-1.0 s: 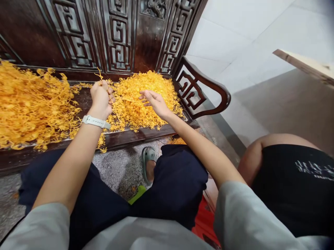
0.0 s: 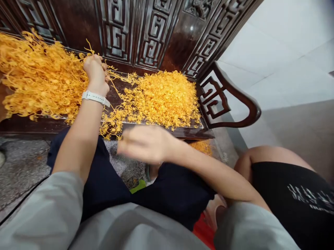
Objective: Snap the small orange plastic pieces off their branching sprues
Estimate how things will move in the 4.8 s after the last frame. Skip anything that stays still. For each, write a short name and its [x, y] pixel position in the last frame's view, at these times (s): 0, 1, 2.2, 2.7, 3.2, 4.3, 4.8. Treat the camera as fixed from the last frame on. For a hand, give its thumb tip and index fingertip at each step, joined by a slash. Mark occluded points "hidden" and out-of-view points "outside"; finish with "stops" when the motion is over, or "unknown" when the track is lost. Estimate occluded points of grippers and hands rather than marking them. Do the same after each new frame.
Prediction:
orange plastic branching sprue: [106, 82] [122, 106] [125, 102] [134, 101] [131, 94] [134, 97] [123, 84]
left hand: [97, 60]/[106, 67] [142, 85]/[144, 82] [130, 88]/[132, 86] [135, 93]/[137, 85] [132, 83]/[134, 87] [141, 88]/[138, 93] [126, 75]/[123, 80]
right hand: [121, 154]/[115, 155] [166, 115]/[165, 124] [149, 120]/[150, 117] [156, 93]/[155, 98] [143, 102]/[137, 112] [153, 91]/[152, 94] [109, 133]/[101, 138]

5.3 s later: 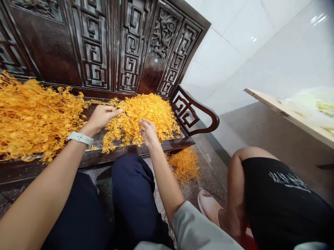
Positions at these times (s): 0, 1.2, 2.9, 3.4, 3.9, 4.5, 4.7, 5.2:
orange plastic branching sprue: [115, 122] [115, 112] [101, 108] [111, 112] [119, 111] [116, 114] [117, 128] [97, 116]
left hand: [125, 113]/[115, 119] [115, 98]/[117, 106] [94, 96]/[99, 100] [104, 100]/[107, 102] [123, 111]/[124, 104] [116, 99]/[117, 102] [120, 103]/[118, 107] [88, 99]/[88, 99]
right hand: [140, 118]/[142, 118] [147, 111]/[143, 108] [135, 122]/[129, 121] [134, 145]/[132, 146] [141, 116]/[143, 118] [143, 119]/[143, 127] [126, 143]/[125, 147] [167, 135]/[148, 137]

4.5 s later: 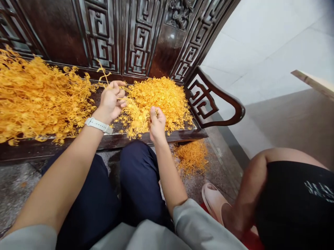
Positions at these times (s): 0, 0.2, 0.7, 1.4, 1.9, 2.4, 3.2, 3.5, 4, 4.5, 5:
orange plastic branching sprue: [121, 99] [122, 114] [102, 100] [136, 127] [137, 118] [130, 107] [158, 108] [172, 102] [194, 97] [168, 92] [165, 97]
left hand: [122, 81]/[123, 85] [127, 86]/[124, 90] [92, 81]/[91, 80] [147, 98]/[138, 97] [145, 96]/[138, 103] [134, 82]/[132, 95] [168, 110]/[166, 104] [174, 99]/[168, 101] [185, 97]/[182, 100] [159, 88]/[161, 94] [153, 88]/[155, 91]
right hand: [152, 106]/[151, 115] [131, 132]/[130, 136] [181, 126]/[156, 127] [145, 111]/[143, 119] [148, 117]/[152, 117] [154, 119]/[153, 115] [165, 107]/[167, 108] [184, 101]/[183, 104] [200, 104]/[191, 98] [180, 98]/[173, 97] [176, 110]/[172, 108]

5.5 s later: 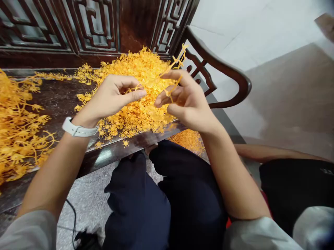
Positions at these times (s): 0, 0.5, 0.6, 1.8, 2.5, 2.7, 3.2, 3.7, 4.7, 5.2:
orange plastic branching sprue: [166, 87] [184, 125] [186, 127] [210, 140] [190, 128] [176, 138] [161, 128] [191, 108] [153, 110] [128, 126]
left hand: [148, 96]/[140, 95] [129, 98]/[104, 82] [132, 104]/[112, 95] [257, 109]/[220, 120] [204, 134]/[187, 141] [196, 122]/[178, 128] [181, 115]/[171, 121] [204, 127]/[187, 136] [137, 76]/[154, 83] [100, 83]/[111, 97]
right hand: [165, 105]/[162, 80] [183, 109]/[184, 94] [187, 110]/[188, 94] [230, 137]/[224, 130] [231, 97]/[204, 105] [242, 82]/[208, 87] [232, 60]/[185, 79] [233, 29]/[214, 66] [176, 79]/[164, 93] [276, 72]/[285, 61]

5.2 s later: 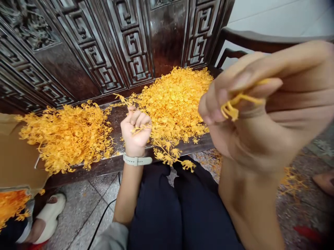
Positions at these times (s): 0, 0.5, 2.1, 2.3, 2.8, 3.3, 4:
orange plastic branching sprue: [149, 132] [152, 114] [167, 120] [152, 112] [148, 114] [143, 121] [160, 120]
left hand: [132, 106]/[135, 113] [136, 101]/[143, 101] [178, 104]/[176, 118] [156, 101]/[153, 116] unknown
right hand: [217, 83]/[209, 78] [179, 90]/[167, 103] [179, 94]/[180, 101] [168, 99]/[173, 105] [149, 138]/[145, 135] [214, 42]/[202, 49] [207, 71]/[182, 65]

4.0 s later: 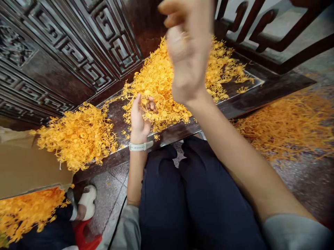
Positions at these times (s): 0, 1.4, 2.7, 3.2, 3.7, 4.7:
orange plastic branching sprue: [147, 108] [122, 123] [110, 106] [116, 103] [112, 97] [97, 83]
left hand: [135, 91]/[150, 101] [111, 110]/[117, 110] [112, 98]/[118, 100] [124, 99]/[130, 103] [118, 103]/[118, 106] [81, 69]/[91, 79]

